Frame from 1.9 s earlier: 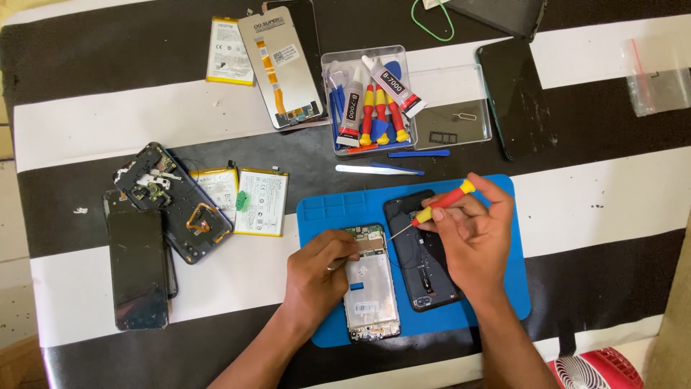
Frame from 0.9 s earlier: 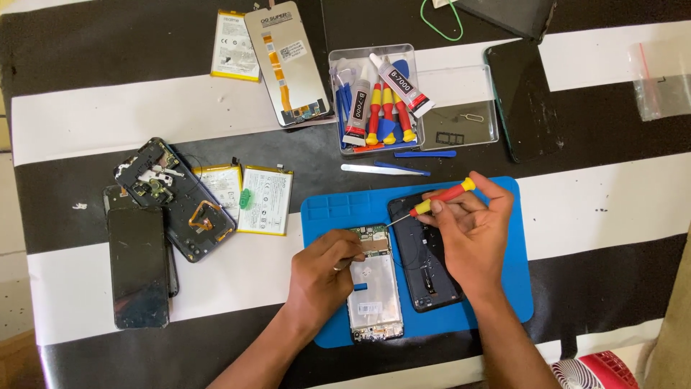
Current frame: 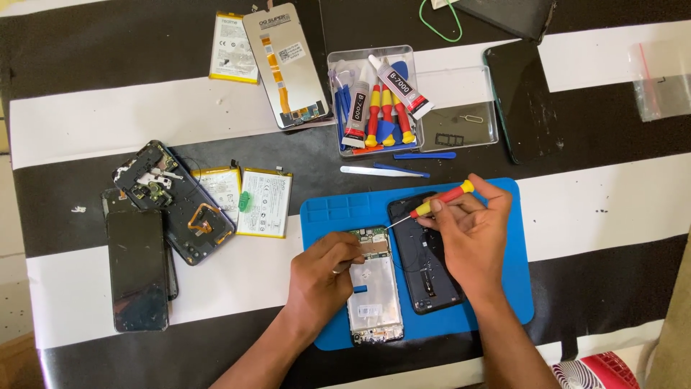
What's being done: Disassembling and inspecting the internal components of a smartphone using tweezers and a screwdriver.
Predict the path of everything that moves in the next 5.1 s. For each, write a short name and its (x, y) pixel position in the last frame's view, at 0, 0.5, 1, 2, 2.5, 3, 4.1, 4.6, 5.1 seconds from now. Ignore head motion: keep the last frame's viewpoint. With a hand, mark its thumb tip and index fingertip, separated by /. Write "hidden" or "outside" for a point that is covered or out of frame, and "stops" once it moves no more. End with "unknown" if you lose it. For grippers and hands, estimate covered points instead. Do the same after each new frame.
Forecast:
red and yellow screwdriver: (439, 200) (441, 200) (442, 201) (443, 205) (444, 204) (442, 210) (465, 211) (466, 205) (447, 205)
right hand: (435, 207)/(465, 180) (434, 208)/(467, 181) (434, 209)/(469, 183) (436, 217)/(472, 193) (437, 215)/(474, 191) (434, 221)/(475, 198) (456, 218)/(504, 196) (458, 214)/(497, 184) (441, 214)/(480, 192)

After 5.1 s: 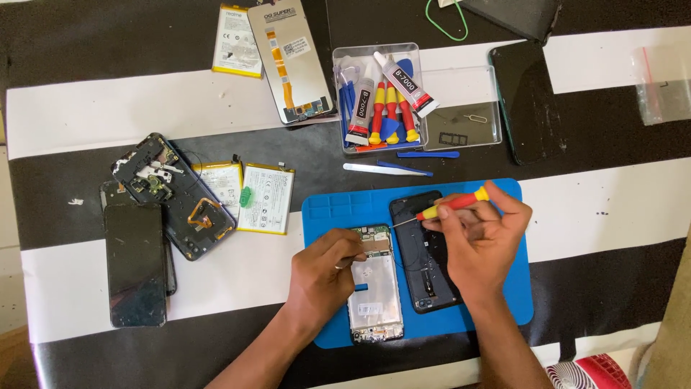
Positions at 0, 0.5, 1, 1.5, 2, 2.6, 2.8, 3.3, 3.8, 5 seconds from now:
red and yellow screwdriver: (450, 204) (441, 211) (437, 214) (434, 216) (427, 226) (429, 220) (430, 221) (432, 219) (432, 219) (440, 216)
thin metal tweezers: (344, 264) (345, 262) (346, 263) (346, 264) (337, 264) (356, 238) (358, 234) (364, 232) (357, 228) (349, 251)
left hand: (354, 252)/(358, 258) (356, 255)/(358, 257) (357, 255)/(358, 258) (350, 255)/(358, 258) (356, 248)/(361, 254) (366, 222)/(381, 234) (369, 221)/(382, 234) (373, 221)/(383, 234) (372, 217)/(381, 231) (353, 242)/(368, 248)
right hand: (444, 213)/(484, 192) (431, 221)/(474, 197) (427, 224)/(469, 195) (420, 224)/(466, 201) (410, 233)/(449, 217) (416, 229)/(455, 207) (414, 231)/(452, 207) (422, 230)/(459, 206) (424, 229)/(461, 204) (428, 225)/(470, 198)

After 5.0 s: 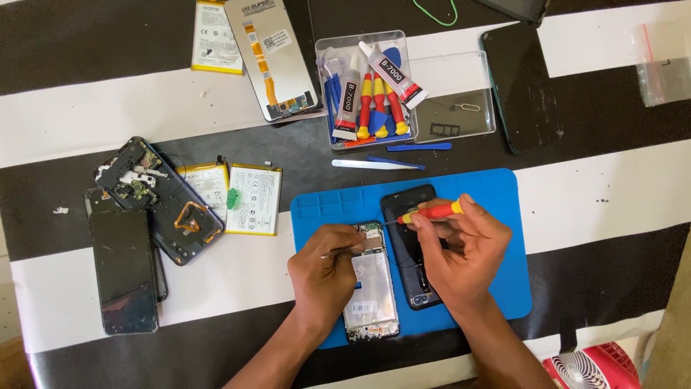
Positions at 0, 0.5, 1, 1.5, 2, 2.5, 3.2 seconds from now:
red and yellow screwdriver: (430, 213) (433, 207) (436, 201) (436, 200) (436, 204) (415, 229) (407, 233)
right hand: (418, 222)/(459, 193) (421, 218)/(464, 194) (428, 210)/(468, 187) (428, 207)/(467, 184) (424, 214)/(468, 191) (405, 243)/(434, 223) (400, 244)/(420, 235)

